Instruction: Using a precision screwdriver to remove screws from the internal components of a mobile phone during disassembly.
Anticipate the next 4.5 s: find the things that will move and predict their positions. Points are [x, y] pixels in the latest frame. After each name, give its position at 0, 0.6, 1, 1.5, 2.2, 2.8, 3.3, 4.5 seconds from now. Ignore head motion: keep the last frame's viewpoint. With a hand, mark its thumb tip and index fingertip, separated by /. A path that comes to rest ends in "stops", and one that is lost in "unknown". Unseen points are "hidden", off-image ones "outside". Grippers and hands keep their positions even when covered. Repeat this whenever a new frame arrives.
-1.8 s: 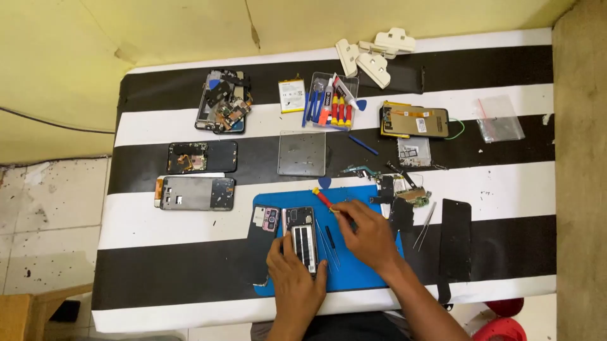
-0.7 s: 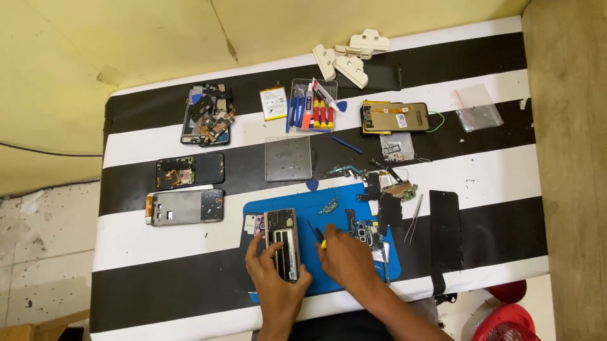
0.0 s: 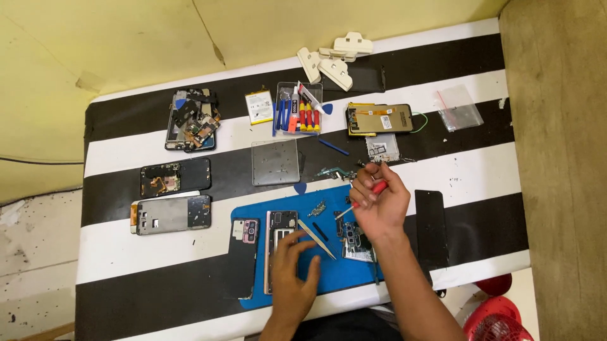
red and yellow precision screwdriver: [370, 194] [370, 201] [359, 207] [391, 225] [326, 252] [339, 247] [336, 209] [341, 224]
opened pink-framed phone with white battery strips: [282, 251] [282, 251] [282, 251] [282, 251] [283, 248] [294, 248] [298, 249] [294, 245]
silver metal tweezers: [316, 239] [316, 239] [316, 239] [316, 239] [308, 235] [329, 228] [330, 240] [330, 240]
left hand: [317, 258]/[314, 243] [346, 224]/[347, 219] [342, 223]/[340, 230] [211, 230]/[210, 224] [300, 262]/[266, 235] [303, 270]/[281, 234] [303, 272]/[290, 231] [314, 255]/[312, 237]
right hand: [382, 165]/[370, 170] [379, 176]/[372, 182] [373, 179]/[356, 180] [394, 196]/[388, 201] [316, 252]/[329, 250] [331, 246]/[345, 246] [332, 214]/[325, 200] [337, 230]/[342, 212]

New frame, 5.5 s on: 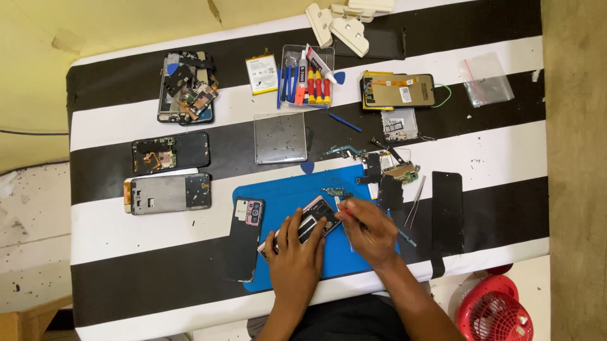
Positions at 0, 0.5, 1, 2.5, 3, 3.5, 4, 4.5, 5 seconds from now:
red and yellow precision screwdriver: [343, 208] [341, 210] [342, 212] [339, 210] [355, 213] [352, 214] [343, 222] [350, 212] [350, 212]
right hand: [338, 216]/[349, 205] [340, 215]/[338, 206] [337, 224]/[341, 207] [334, 223]/[335, 197] [347, 220]/[366, 200] [340, 220]/[360, 204] [345, 223]/[343, 215] [347, 222]/[350, 201] [344, 217]/[353, 200]

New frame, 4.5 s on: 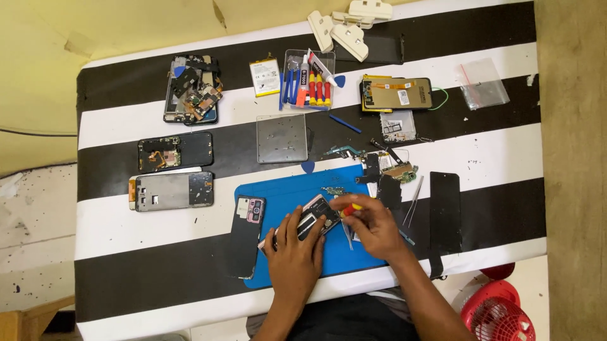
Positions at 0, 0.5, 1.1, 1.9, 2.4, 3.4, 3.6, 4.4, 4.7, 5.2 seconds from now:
red and yellow precision screwdriver: [349, 209] [349, 209] [349, 214] [347, 213] [344, 215] [329, 223] [331, 215] [334, 214] [333, 206] [333, 207]
left hand: [321, 238]/[321, 216] [321, 237]/[322, 217] [322, 236]/[322, 217] [321, 236]/[322, 216] [322, 237]/[321, 216] [321, 236]/[322, 214] [322, 236]/[303, 211] stops
right hand: [346, 219]/[348, 198] [343, 214]/[352, 196] [339, 226]/[355, 201] [338, 219]/[350, 200] [338, 226]/[351, 203] [332, 224]/[325, 216] [324, 222]/[327, 204] [338, 218]/[329, 205] [333, 216]/[333, 195] [330, 217]/[334, 197]

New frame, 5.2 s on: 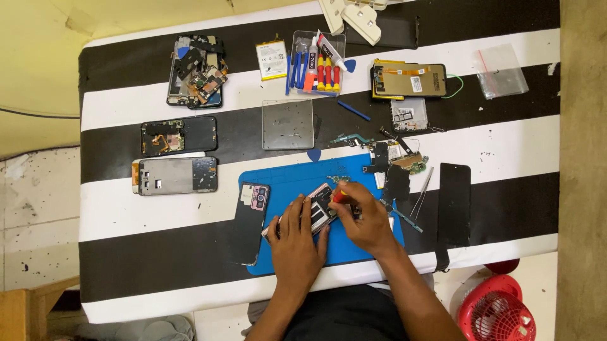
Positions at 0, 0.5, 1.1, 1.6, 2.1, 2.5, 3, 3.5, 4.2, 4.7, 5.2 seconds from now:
red and yellow precision screwdriver: [339, 196] [330, 211] [332, 202] [334, 206] [333, 204] [333, 202] [330, 203] [349, 176] [332, 182] stops
right hand: [335, 206]/[340, 186] [336, 208]/[324, 206] [329, 212]/[325, 197] [334, 204]/[325, 192] [324, 216]/[312, 208] [334, 205]/[330, 196] [330, 211]/[327, 193] [343, 183]/[354, 159] [336, 185]/[327, 171] [329, 192]/[317, 180] [341, 180]/[328, 168]

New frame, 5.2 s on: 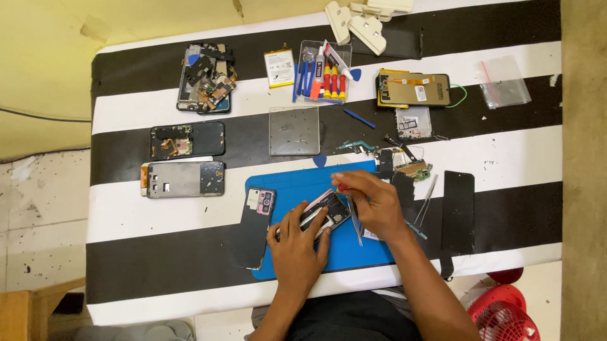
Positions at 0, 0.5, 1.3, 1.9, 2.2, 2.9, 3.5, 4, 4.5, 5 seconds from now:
right hand: [347, 187]/[335, 175] [341, 190]/[339, 176] [346, 189]/[345, 171] [340, 192]/[337, 178] [338, 194]/[339, 175] [341, 191]/[341, 171] [346, 189]/[346, 165] [330, 199]/[334, 175] [329, 196]/[341, 175] [326, 198]/[340, 177]

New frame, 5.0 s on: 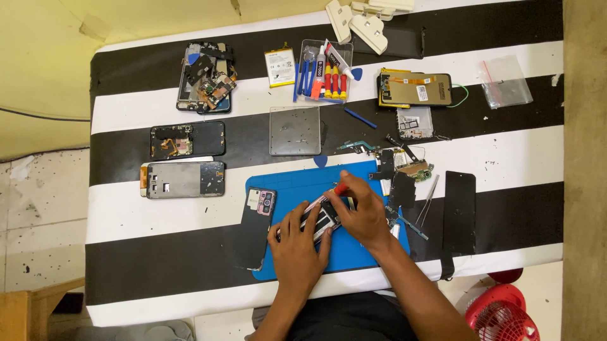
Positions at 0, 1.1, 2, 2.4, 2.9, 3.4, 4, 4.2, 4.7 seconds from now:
red and yellow precision screwdriver: [340, 189] [327, 192] [326, 195] [330, 190] [327, 193] [333, 188] [335, 187] [335, 187] [325, 197]
left hand: [327, 227]/[317, 207] [327, 228]/[302, 202] [328, 228]/[307, 205] stops
right hand: [327, 198]/[342, 177] [321, 202]/[319, 185] [329, 197]/[323, 181] [325, 199]/[328, 176] [330, 196]/[322, 179] [330, 195]/[330, 176] [336, 193]/[334, 172] [332, 197]/[334, 173] [325, 201]/[321, 189]

